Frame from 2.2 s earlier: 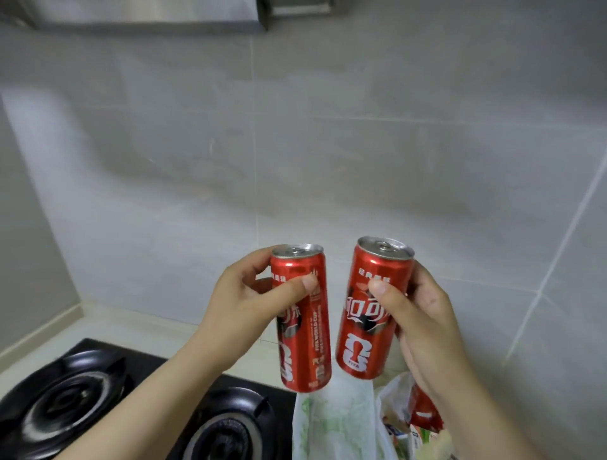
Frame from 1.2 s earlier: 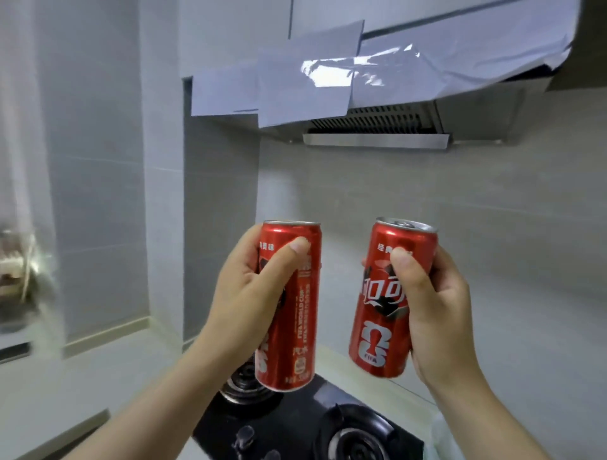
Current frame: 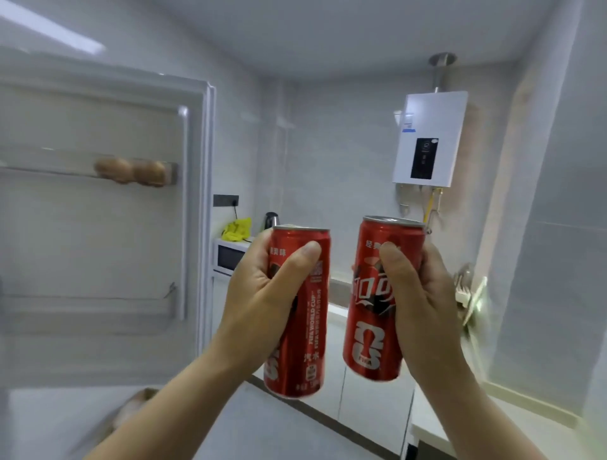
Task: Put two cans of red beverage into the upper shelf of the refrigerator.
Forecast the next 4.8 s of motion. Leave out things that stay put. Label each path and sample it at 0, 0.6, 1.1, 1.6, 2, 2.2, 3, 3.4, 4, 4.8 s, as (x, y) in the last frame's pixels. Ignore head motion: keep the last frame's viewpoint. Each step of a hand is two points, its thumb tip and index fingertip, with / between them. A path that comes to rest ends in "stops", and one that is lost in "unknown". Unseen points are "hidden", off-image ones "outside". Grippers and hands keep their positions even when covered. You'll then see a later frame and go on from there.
red cola can: (299, 313) outside outside outside outside outside outside outside outside outside
red cola can: (382, 299) outside outside outside outside outside outside outside outside outside
left hand: (316, 254)/(311, 246) outside outside outside outside outside outside outside outside outside
right hand: (387, 255)/(379, 244) (27, 204)/(40, 199) outside outside outside outside outside outside outside outside

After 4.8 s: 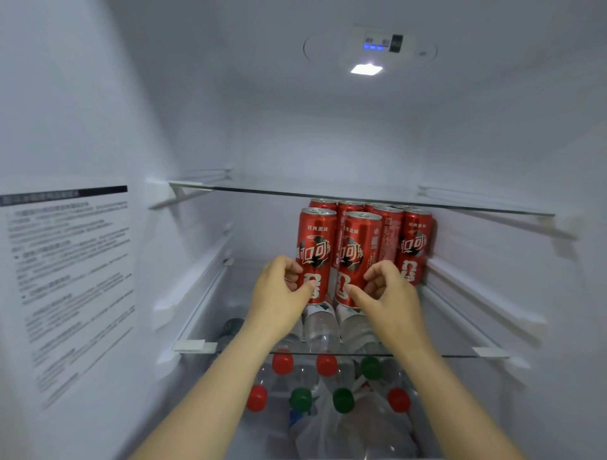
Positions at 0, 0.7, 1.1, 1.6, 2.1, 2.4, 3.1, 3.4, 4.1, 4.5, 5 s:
red cola can: (315, 256) (323, 249) (327, 247) (329, 246) (326, 242) (327, 242) (322, 243) (322, 243) hidden hidden hidden
red cola can: (358, 259) (358, 249) (359, 245) (358, 244) (355, 243) (356, 243) (352, 246) (352, 246) hidden hidden hidden
left hand: (313, 278)/(302, 269) (317, 283)/(310, 254) (319, 274)/(315, 248) (326, 279)/(325, 248) (325, 284)/(326, 253) (325, 285)/(326, 254) (358, 298)/(356, 272) (409, 333)/(408, 292) unknown
right hand: (345, 287)/(362, 283) (343, 282)/(344, 265) (345, 287)/(348, 265) (347, 290)/(354, 254) (347, 293)/(351, 255) (348, 293)/(350, 257) (406, 303)/(401, 278) (499, 351)/(493, 298) unknown

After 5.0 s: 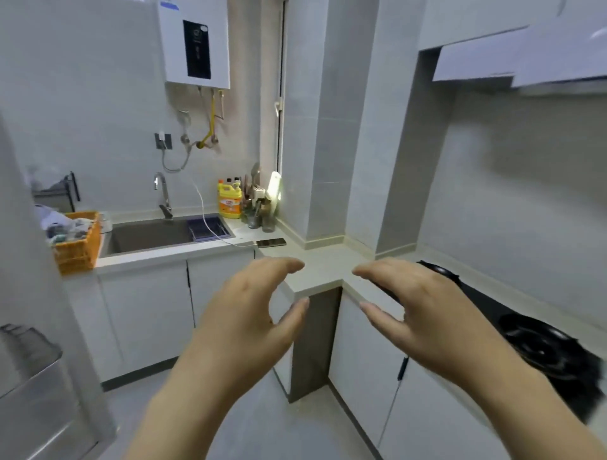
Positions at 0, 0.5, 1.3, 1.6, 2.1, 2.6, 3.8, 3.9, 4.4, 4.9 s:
left hand: (313, 294)/(312, 249) (468, 292)/(478, 261) outside outside outside outside outside outside outside outside
right hand: (362, 308)/(355, 276) (531, 312)/(528, 287) outside outside outside outside outside outside outside outside

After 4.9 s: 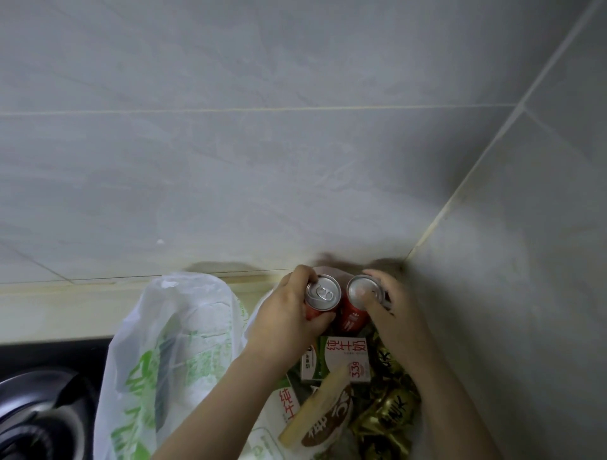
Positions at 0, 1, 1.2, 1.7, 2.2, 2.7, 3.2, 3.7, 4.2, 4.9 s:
red cola can: (322, 302) (285, 308) outside hidden hidden hidden hidden hidden hidden hidden
red cola can: (359, 304) (374, 308) (396, 428) hidden hidden hidden hidden hidden hidden hidden
left hand: (332, 314)/(317, 284) (299, 352)/(274, 264) unknown
right hand: (358, 287)/(360, 270) (346, 346)/(382, 281) unknown

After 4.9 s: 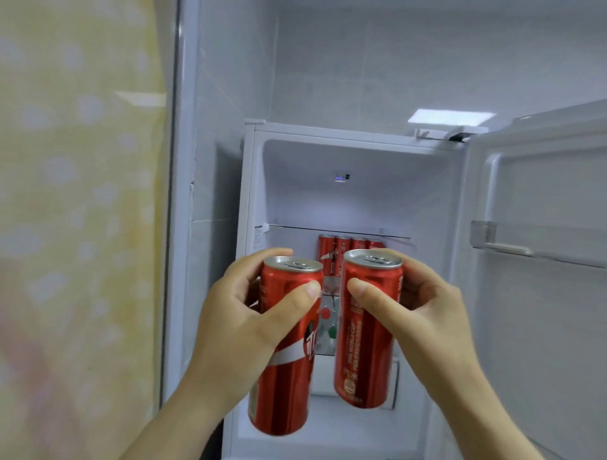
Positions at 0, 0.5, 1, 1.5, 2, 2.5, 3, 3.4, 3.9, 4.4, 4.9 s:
red cola can: hidden (259, 248) (319, 235) (307, 234) (297, 233) (297, 235) (306, 242) (307, 243) (310, 244) (310, 244) (309, 239)
red cola can: (367, 329) (316, 296) (336, 266) (328, 261) (322, 262) (326, 261) stops
left hand: (312, 298)/(301, 254) (282, 279)/(274, 255) (315, 247)/(297, 231) (308, 246)/(295, 233) (303, 248)/(291, 236) (305, 257)/(294, 241) (311, 251)/(303, 244) (314, 250)/(306, 243) (316, 250)/(305, 240) (315, 248)/(305, 239) (308, 262)/(301, 261)
right hand: (354, 294)/(360, 258) (304, 278)/(314, 259) (328, 254)/(334, 241) (321, 251)/(327, 240) (317, 250)/(325, 239) (320, 262)/(326, 252) (322, 262)/(331, 253) stops

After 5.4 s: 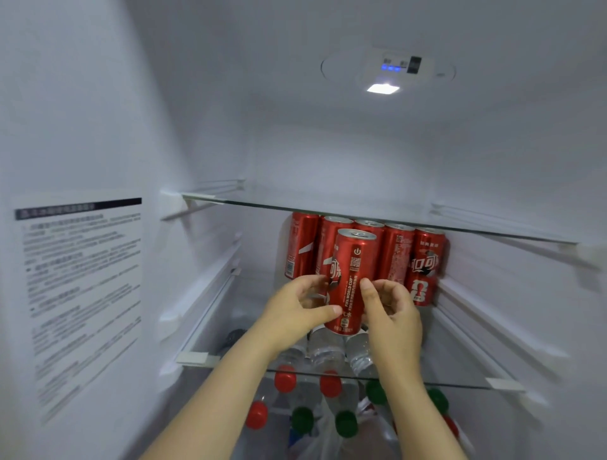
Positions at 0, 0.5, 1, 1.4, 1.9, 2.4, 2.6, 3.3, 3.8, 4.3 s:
red cola can: (351, 282) (339, 279) (313, 263) (304, 253) (304, 253) (303, 253) (303, 253) (303, 253) hidden hidden
left hand: (342, 309)/(331, 273) (349, 306)/(329, 274) (323, 283)/(302, 262) (313, 273)/(295, 257) (313, 275)/(296, 260) (303, 316)/(286, 290) (300, 328)/(292, 312) outside unknown
right hand: (364, 279)/(365, 283) (362, 283)/(355, 279) (355, 294)/(351, 291) (336, 309)/(344, 295) (334, 312)/(340, 297) (330, 314)/(338, 307) (333, 322)/(338, 311) unknown

